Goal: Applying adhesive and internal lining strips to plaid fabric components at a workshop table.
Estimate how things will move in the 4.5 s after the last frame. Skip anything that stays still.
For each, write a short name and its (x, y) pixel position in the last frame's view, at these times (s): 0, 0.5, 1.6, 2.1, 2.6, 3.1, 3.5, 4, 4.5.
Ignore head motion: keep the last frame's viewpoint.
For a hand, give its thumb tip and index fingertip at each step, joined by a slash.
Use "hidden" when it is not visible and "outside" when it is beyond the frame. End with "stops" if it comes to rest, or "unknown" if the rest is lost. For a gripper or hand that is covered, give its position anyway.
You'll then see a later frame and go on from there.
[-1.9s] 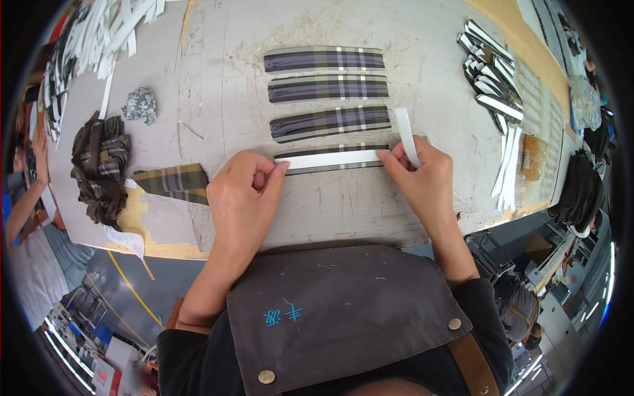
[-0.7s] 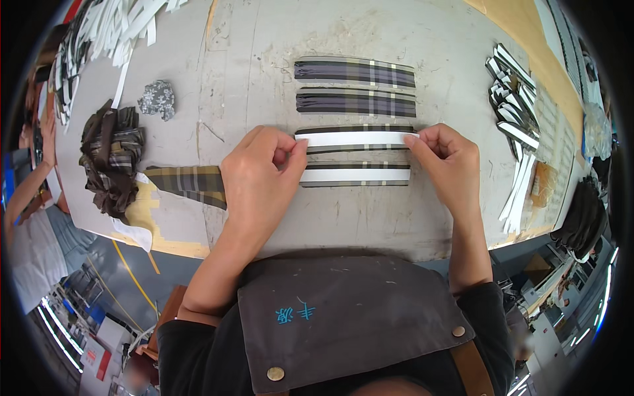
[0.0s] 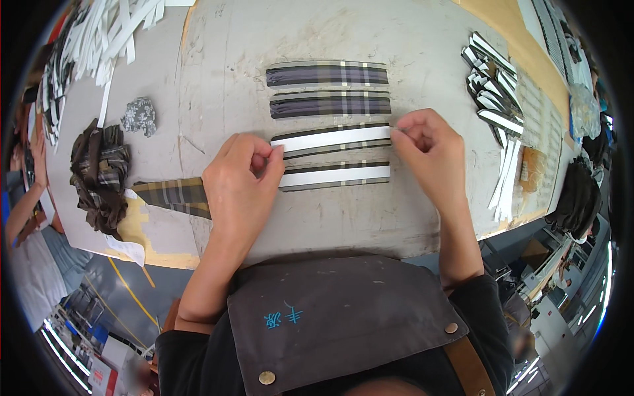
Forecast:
white lining strip: hidden (424, 164) (371, 205) (382, 159) (367, 157) (346, 123) (333, 104) stops
white lining strip: hidden hidden (386, 178) (423, 133) (426, 121) (429, 113) (411, 90) (431, 96) (399, 125)
left hand: (277, 150)/(265, 157) (273, 146)/(269, 142) (320, 196)/(337, 188) (311, 178)/(321, 164) (290, 149)/(293, 147) (279, 127)/(273, 132) (273, 111)/(264, 117) (272, 110)/(258, 107) (273, 109)/(259, 107)
right hand: (394, 132)/(402, 130) (425, 176)/(434, 166) (387, 215)/(388, 198) (425, 159)/(416, 146) (410, 165)/(412, 136) (408, 131)/(409, 119) (391, 105)/(395, 97) (419, 118)/(411, 97) (399, 143)/(380, 115)

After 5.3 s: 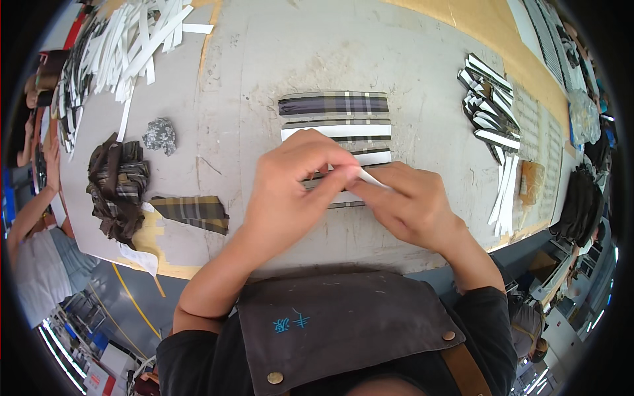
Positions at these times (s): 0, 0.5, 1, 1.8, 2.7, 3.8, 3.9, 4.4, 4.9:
white lining strip: (369, 178) (338, 110) (336, 106) (334, 104) (327, 102) (332, 102) stops
left hand: (346, 171)/(353, 162) (283, 112)/(277, 95) unknown
right hand: (371, 195)/(356, 186) (386, 114)/(382, 103) (383, 105)/(385, 93) (390, 104)/(393, 89) (344, 137)/(322, 119) (344, 138)/(320, 120) (345, 138)/(322, 120) (384, 144)/(372, 122) (372, 115)/(363, 106)

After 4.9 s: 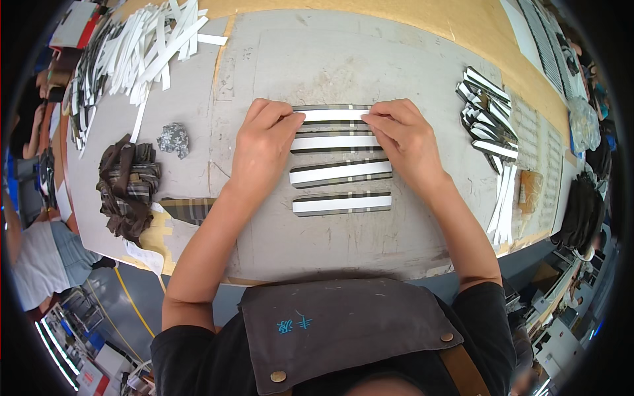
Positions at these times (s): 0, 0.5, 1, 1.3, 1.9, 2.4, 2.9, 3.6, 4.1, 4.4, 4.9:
left hand: (292, 126)/(299, 116) (292, 143)/(295, 134) (296, 150)/(300, 142) (296, 148)/(300, 141) (291, 185)/(293, 176) (296, 186)/(299, 178) (285, 190)/(288, 180) (310, 239)/(319, 227) (359, 220)/(371, 202) (358, 217)/(370, 200) (315, 235)/(322, 216)
right hand: (374, 127)/(366, 118) (391, 145)/(388, 137) (386, 154)/(380, 145) (385, 158)/(377, 148) (411, 170)/(408, 161) (381, 184)/(373, 173) (395, 184)/(387, 175) (385, 227)/(376, 218) (387, 228)/(380, 217) (386, 228)/(379, 218) (365, 225)/(349, 211)

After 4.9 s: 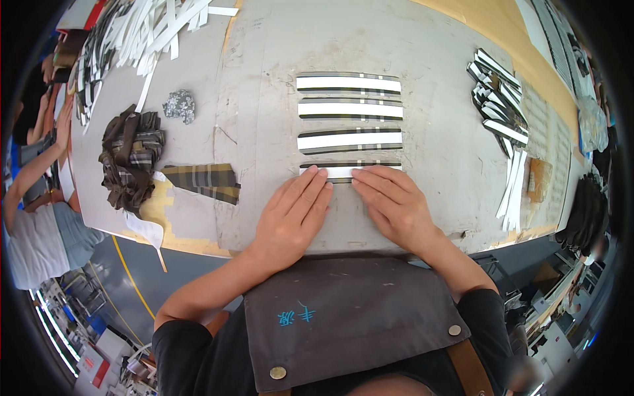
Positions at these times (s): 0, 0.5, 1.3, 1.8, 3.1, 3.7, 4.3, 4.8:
purple-gray plaid fabric strip: (350, 140) (350, 140) (350, 140) (350, 140) (350, 140) (327, 143) (342, 178) hidden
purple-gray plaid fabric strip: (351, 110) (351, 110) (351, 110) (351, 110) (351, 110) (334, 122) (340, 173) hidden
purple-gray plaid fabric strip: (350, 83) (350, 83) (350, 83) (350, 83) (342, 86) (334, 115) (336, 167) hidden
white lining strip: (350, 139) (350, 139) (350, 139) (350, 139) (350, 139) (325, 142) (339, 176) hidden
white lining strip: (351, 110) (351, 110) (351, 110) (351, 110) (351, 110) (334, 122) (337, 173) hidden
white lining strip: (350, 83) (350, 83) (350, 83) (350, 83) (344, 84) (334, 115) (333, 166) hidden
left hand: (320, 208)/(329, 187) (315, 210)/(324, 183) (334, 126)/(328, 79) (320, 152)/(312, 103) (305, 91)/(300, 89) (309, 131)/(296, 127) (314, 158)/(304, 162) (317, 155)/(321, 161)

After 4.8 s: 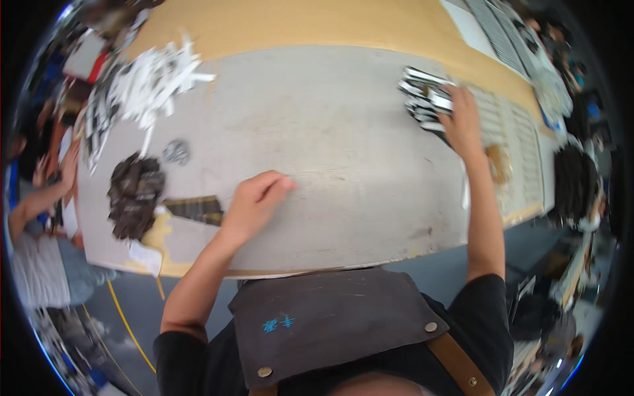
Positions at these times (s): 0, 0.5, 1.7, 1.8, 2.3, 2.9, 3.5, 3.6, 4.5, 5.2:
olive plaid fabric strip: (193, 207) (171, 209) (282, 223) (314, 223) (331, 220) (322, 220) (322, 211) (321, 212) (314, 128) (312, 128)
left hand: (287, 184)/(291, 190) (225, 181)/(224, 175) (268, 239)/(267, 221) (305, 241)/(306, 222) (310, 226)/(314, 213) (295, 228)/(291, 216) (300, 222)/(300, 211) (300, 221)/(300, 212) (282, 127)/(283, 116) (270, 163)/(279, 146)
right hand: (440, 113)/(443, 88) (388, 131)/(383, 106) (331, 215)/(324, 190) (339, 235)/(332, 212) (355, 220)/(357, 211) (360, 219)/(364, 216) (367, 204)/(352, 204) (361, 208)/(351, 205) (351, 127)/(351, 122) (365, 156)/(358, 134)

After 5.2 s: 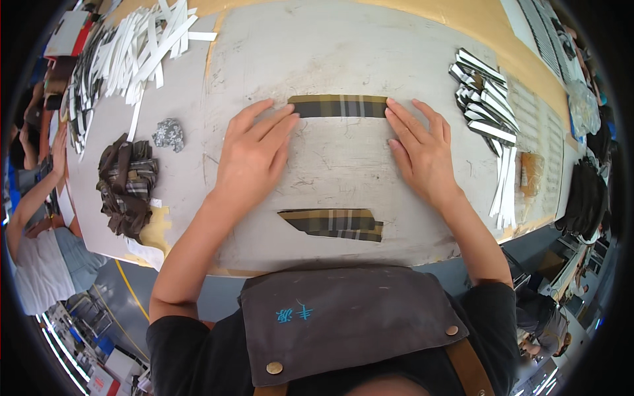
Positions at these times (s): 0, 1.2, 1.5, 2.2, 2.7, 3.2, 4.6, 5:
olive plaid fabric strip: (328, 220) (342, 187) (344, 151) (339, 129) stops
olive plaid fabric strip: (345, 233) (345, 233) (345, 233) (345, 233) (335, 189) (349, 178) (339, 166) (339, 166)
left hand: (283, 145)/(296, 125) (314, 188)/(311, 182) (304, 150)/(300, 152) (313, 153)/(324, 137) (294, 184)/(298, 165) (313, 182)/(312, 174) (318, 157)/(307, 107) (285, 142)/(261, 102)
right hand: (397, 142)/(393, 115) (375, 190)/(379, 184) (383, 146)/(384, 147) (371, 152)/(359, 134) (365, 187)/(365, 162) (369, 188)/(374, 164) (358, 144)/(367, 101) (383, 146)/(400, 106)

